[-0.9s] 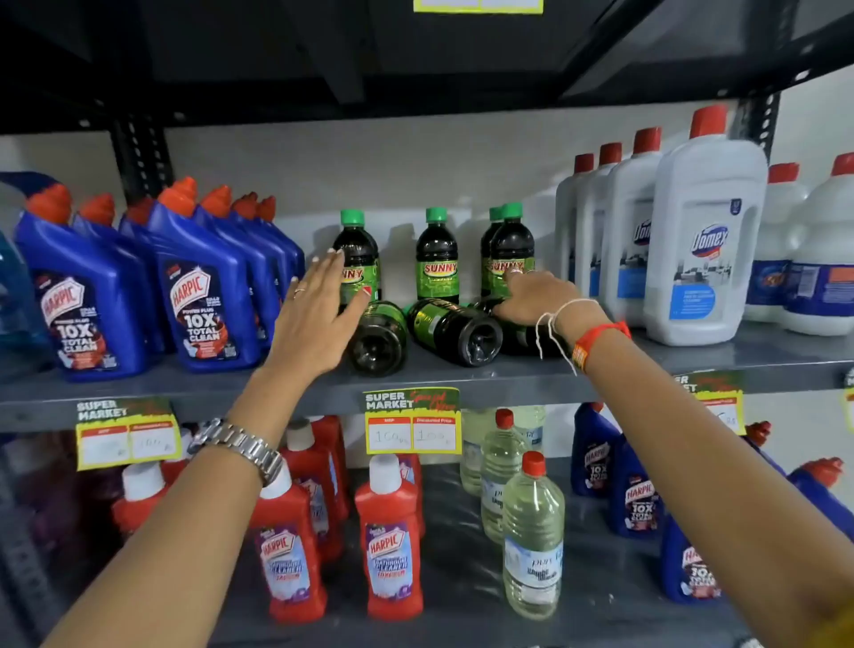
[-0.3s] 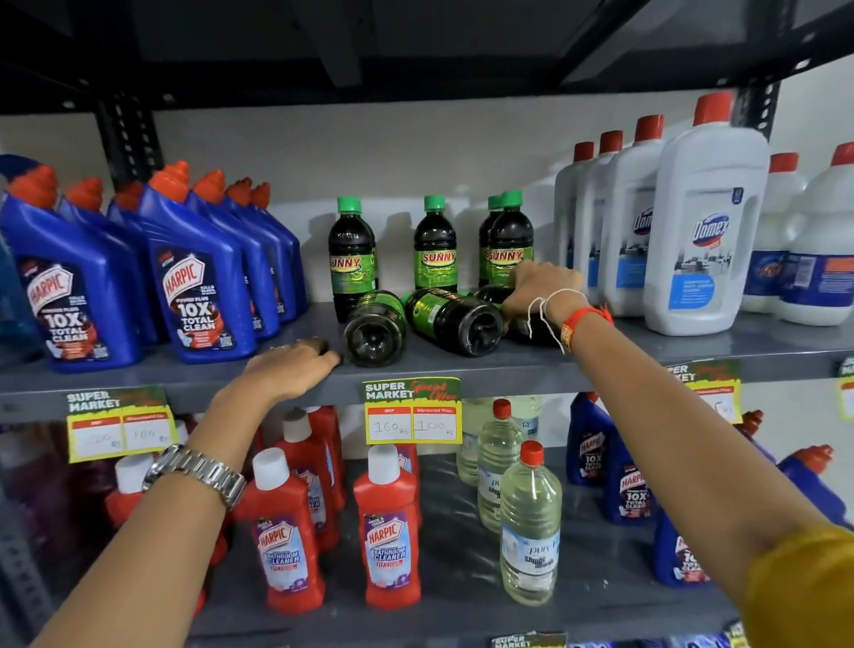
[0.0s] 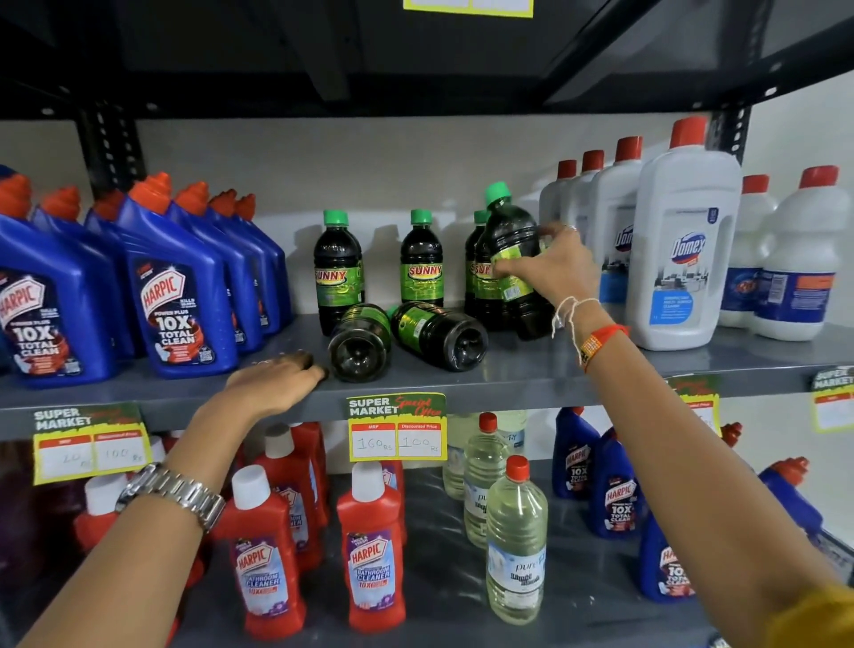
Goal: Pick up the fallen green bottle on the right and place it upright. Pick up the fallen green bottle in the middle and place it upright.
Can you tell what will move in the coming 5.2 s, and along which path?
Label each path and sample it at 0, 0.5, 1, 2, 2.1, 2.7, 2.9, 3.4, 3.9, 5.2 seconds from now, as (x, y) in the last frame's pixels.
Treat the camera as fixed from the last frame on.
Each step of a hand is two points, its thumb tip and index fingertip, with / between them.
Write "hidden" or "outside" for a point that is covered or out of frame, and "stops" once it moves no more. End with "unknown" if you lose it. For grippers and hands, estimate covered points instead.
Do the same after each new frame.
dark Sunny bottle with green cap: (516, 265) (522, 287) stops
dark Sunny bottle with green cap: (438, 334) (438, 334) (438, 334) (438, 334) (438, 334) (431, 336) (430, 314) (426, 290) stops
left hand: (325, 364)/(314, 368) (309, 378)/(316, 365) (310, 372)/(316, 362) (309, 377)/(315, 366) (314, 371)/(315, 363) (313, 373)/(312, 365) (306, 379)/(313, 368) (303, 379)/(315, 366) (299, 387)/(317, 368) (311, 376)/(313, 366)
right hand: (488, 266)/(534, 233) (500, 286)/(542, 259) (509, 302)/(541, 278) (504, 286)/(559, 255) (500, 266)/(549, 227) (393, 332)/(428, 305) (392, 303)/(434, 277) (406, 285)/(447, 239) (398, 317)/(464, 251) (415, 317)/(457, 262)

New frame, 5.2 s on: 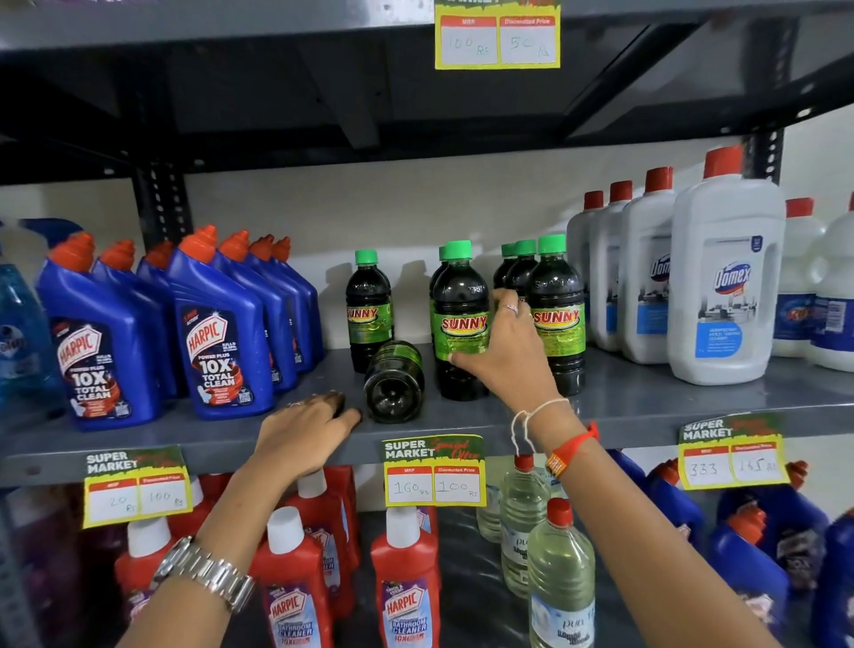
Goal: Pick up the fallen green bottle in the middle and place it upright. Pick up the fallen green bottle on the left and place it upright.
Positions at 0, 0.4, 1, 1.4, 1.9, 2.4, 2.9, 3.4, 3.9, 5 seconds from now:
dark Sunny bottle with green cap: (395, 382) (395, 382) (398, 379) (365, 311) (358, 333) stops
left hand: (345, 416)/(347, 405) (347, 419)/(333, 403) (345, 421)/(330, 409) (345, 420)/(329, 407) (345, 420)/(328, 405) (345, 421)/(329, 401) (344, 420)/(330, 402) (345, 390)/(325, 352) (367, 397)/(349, 365) (349, 412)/(317, 397)
right hand: (448, 356)/(489, 299) (358, 360)/(382, 332) (359, 365)/(388, 343) (345, 310)/(379, 255) (329, 348)/(380, 284) (356, 361)/(378, 323) (335, 372)/(376, 325) (453, 347)/(477, 311) (451, 376)/(484, 334) (532, 365)/(591, 329)

